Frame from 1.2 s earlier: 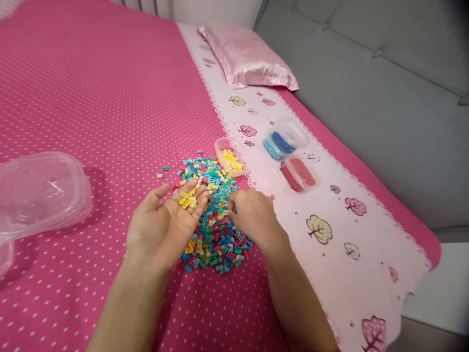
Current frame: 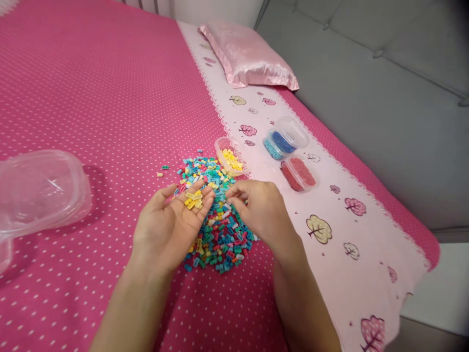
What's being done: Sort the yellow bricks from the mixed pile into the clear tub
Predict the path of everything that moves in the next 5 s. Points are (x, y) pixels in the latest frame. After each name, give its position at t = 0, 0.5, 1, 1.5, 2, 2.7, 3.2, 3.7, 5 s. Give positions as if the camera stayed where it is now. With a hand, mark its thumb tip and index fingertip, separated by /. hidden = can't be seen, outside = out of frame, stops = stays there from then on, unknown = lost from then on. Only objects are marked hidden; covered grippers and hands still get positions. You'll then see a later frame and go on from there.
yellow brick: hidden hidden hidden hidden hidden hidden (226, 217) (225, 195) hidden
right hand: (233, 197)/(224, 198) (230, 206)/(219, 208) (227, 211)/(221, 212) (227, 215)/(221, 215) (231, 220)/(223, 219) (229, 220)/(223, 220) (232, 217)/(225, 218) (229, 197)/(223, 193) (218, 222)/(213, 219)

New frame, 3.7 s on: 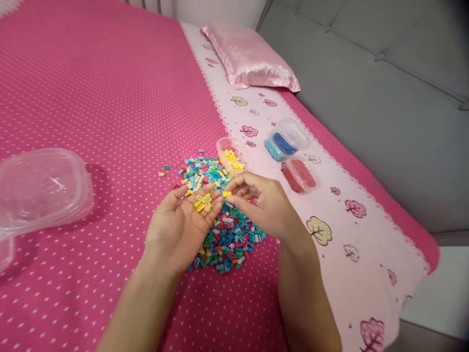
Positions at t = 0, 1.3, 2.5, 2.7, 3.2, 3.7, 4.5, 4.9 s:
handful of yellow bricks: (203, 202) (197, 199) (204, 203) (216, 208) (218, 209) (196, 196) (204, 204) (257, 159)
left hand: (191, 190)/(209, 181) (182, 188)/(196, 182) (189, 192)/(205, 184) (205, 195)/(223, 189) (208, 194)/(228, 189) (180, 191)/(198, 181) unknown
right hand: (232, 197)/(225, 193) (219, 222)/(215, 219) (243, 215)/(234, 212) (245, 216)/(235, 213) (238, 215)/(228, 210) (216, 176)/(200, 169) (210, 186)/(184, 188) (276, 145)/(250, 140)

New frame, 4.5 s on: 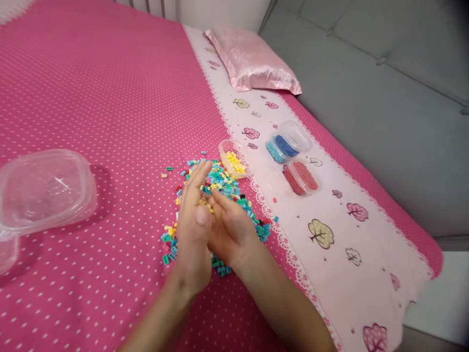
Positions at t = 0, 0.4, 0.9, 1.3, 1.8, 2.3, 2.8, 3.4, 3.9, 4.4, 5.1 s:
handful of yellow bricks: (207, 205) (259, 162) hidden hidden hidden hidden hidden hidden hidden hidden hidden
right hand: (212, 187)/(187, 189) (279, 147)/(253, 142) (327, 167)/(295, 159) (302, 259)/(308, 239) (305, 263)/(308, 243) (303, 267)/(305, 247) (301, 268)/(302, 247) (298, 269)/(301, 248) (274, 224)/(280, 212) (229, 256)/(234, 227) (257, 220)/(256, 210)

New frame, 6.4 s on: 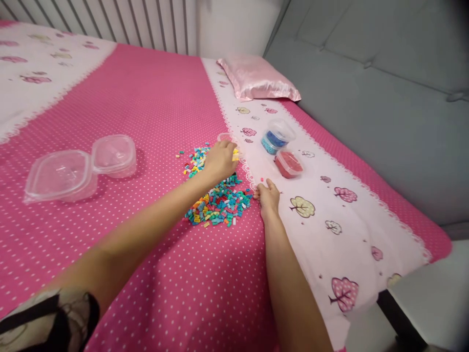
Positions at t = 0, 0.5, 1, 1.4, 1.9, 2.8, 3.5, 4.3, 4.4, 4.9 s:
small clear tub of yellow bricks: (229, 147) (233, 149) (258, 178) (258, 184) stops
handful of yellow bricks: hidden hidden hidden hidden hidden hidden (170, 197) (176, 190) (176, 189) (179, 185)
left hand: (235, 160)/(236, 146) (241, 164)/(236, 158) (276, 195)/(272, 188) (203, 201)/(212, 208) (179, 191)/(177, 197) (190, 210)/(190, 211) (171, 194)/(175, 191) (193, 199)/(197, 197) (193, 200)/(196, 199) (183, 185)/(181, 185)
right hand: (258, 185)/(266, 177) (244, 202)/(242, 188) (232, 207)/(234, 198) (237, 206)/(237, 198) (204, 200)/(200, 194) (249, 198)/(249, 199) (246, 200)/(246, 201) stops

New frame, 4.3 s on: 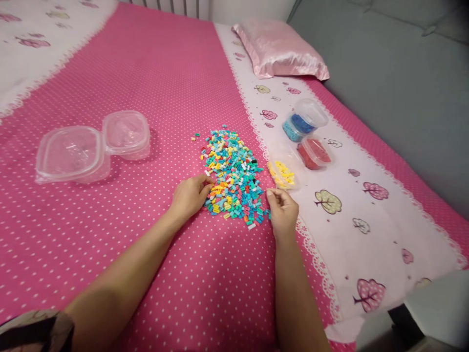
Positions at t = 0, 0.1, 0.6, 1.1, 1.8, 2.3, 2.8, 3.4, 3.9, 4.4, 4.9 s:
handful of yellow bricks: (196, 175) (196, 174) (199, 169) (197, 175) (197, 181) (198, 185) (193, 177) hidden hidden (194, 174) (189, 182)
left hand: (212, 186)/(215, 184) (211, 187)/(213, 186) (203, 170)/(201, 170) (192, 170)/(199, 165) (213, 192)/(212, 192) (218, 185)/(212, 184) (191, 171)/(200, 170) (223, 189)/(221, 182) (222, 186)/(219, 185) (196, 172)/(195, 171) (196, 161)/(202, 174)

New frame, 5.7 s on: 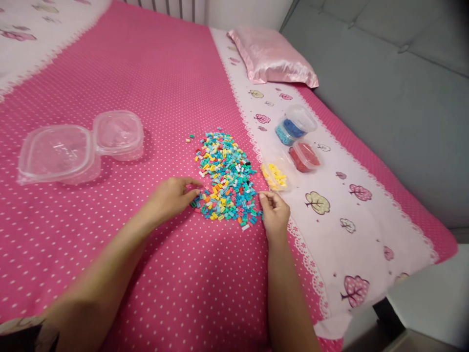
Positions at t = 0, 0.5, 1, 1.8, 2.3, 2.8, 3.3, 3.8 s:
orange brick: hidden hidden hidden hidden hidden hidden (209, 201) (207, 180)
left hand: (197, 191)/(202, 189) (204, 199)/(204, 193) (211, 191)/(209, 189) (193, 172)/(205, 175) (208, 198)/(209, 197) (211, 202)/(211, 204) (214, 201)/(211, 203) (205, 182)/(207, 182)

